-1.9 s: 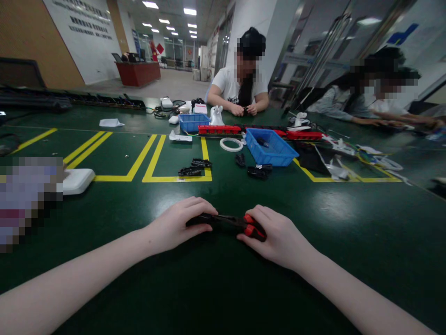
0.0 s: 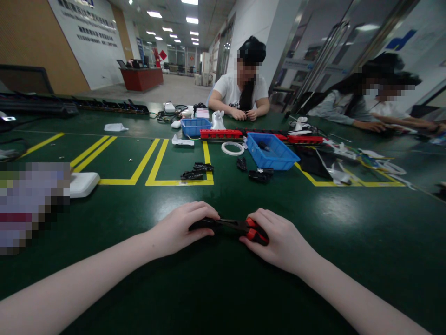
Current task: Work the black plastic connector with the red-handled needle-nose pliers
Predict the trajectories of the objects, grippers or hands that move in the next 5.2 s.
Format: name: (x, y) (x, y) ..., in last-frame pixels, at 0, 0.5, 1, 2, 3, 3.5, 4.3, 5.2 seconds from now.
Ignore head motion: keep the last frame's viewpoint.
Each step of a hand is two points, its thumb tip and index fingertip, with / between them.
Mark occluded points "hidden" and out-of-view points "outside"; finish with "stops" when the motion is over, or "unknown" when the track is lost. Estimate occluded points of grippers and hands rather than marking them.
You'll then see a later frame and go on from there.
right hand: (245, 236)/(247, 226) (246, 235)/(247, 224) (254, 234)/(248, 221) stops

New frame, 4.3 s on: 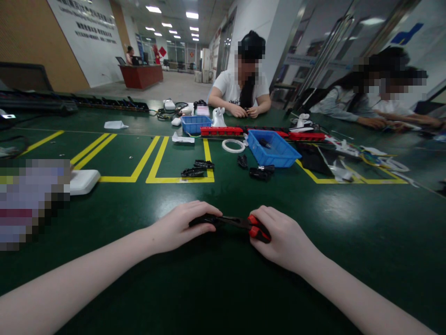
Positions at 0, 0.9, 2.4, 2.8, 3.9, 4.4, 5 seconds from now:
red-handled needle-nose pliers: (251, 227) (250, 226) (251, 227) (251, 227) (251, 218) (255, 220) (253, 216)
black plastic connector: (205, 221) (205, 222) (205, 223) (205, 223) (204, 219) (203, 209) (204, 209)
left hand: (212, 225)/(222, 217) (212, 228)/(222, 219) (211, 228)/(222, 218) (211, 228)/(223, 218) (211, 222)/(216, 218) (205, 209)/(212, 211) (208, 208)/(213, 211)
right hand: (255, 233)/(249, 223) (254, 234)/(249, 225) (255, 235)/(249, 224) (254, 236)/(249, 226) (249, 225)/(246, 205) (259, 232)/(255, 202) (259, 224)/(255, 208)

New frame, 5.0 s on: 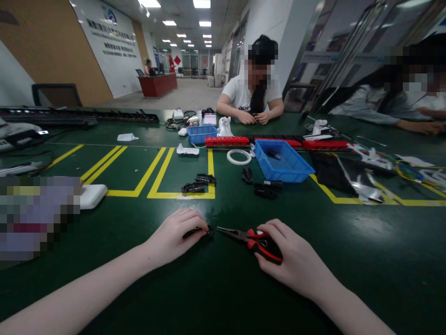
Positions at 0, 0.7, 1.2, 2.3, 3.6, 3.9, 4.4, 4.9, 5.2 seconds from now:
red-handled needle-nose pliers: (253, 240) (244, 244) (244, 242) (243, 242) (247, 239) stops
left hand: (203, 230)/(209, 232) (202, 232)/(206, 233) (202, 235)/(206, 236) (206, 243)/(209, 234) stops
right hand: (259, 250)/(255, 231) (249, 255)/(247, 235) (248, 254)/(247, 233) (248, 254)/(246, 232) (253, 247)/(247, 227) (253, 249)/(247, 231) stops

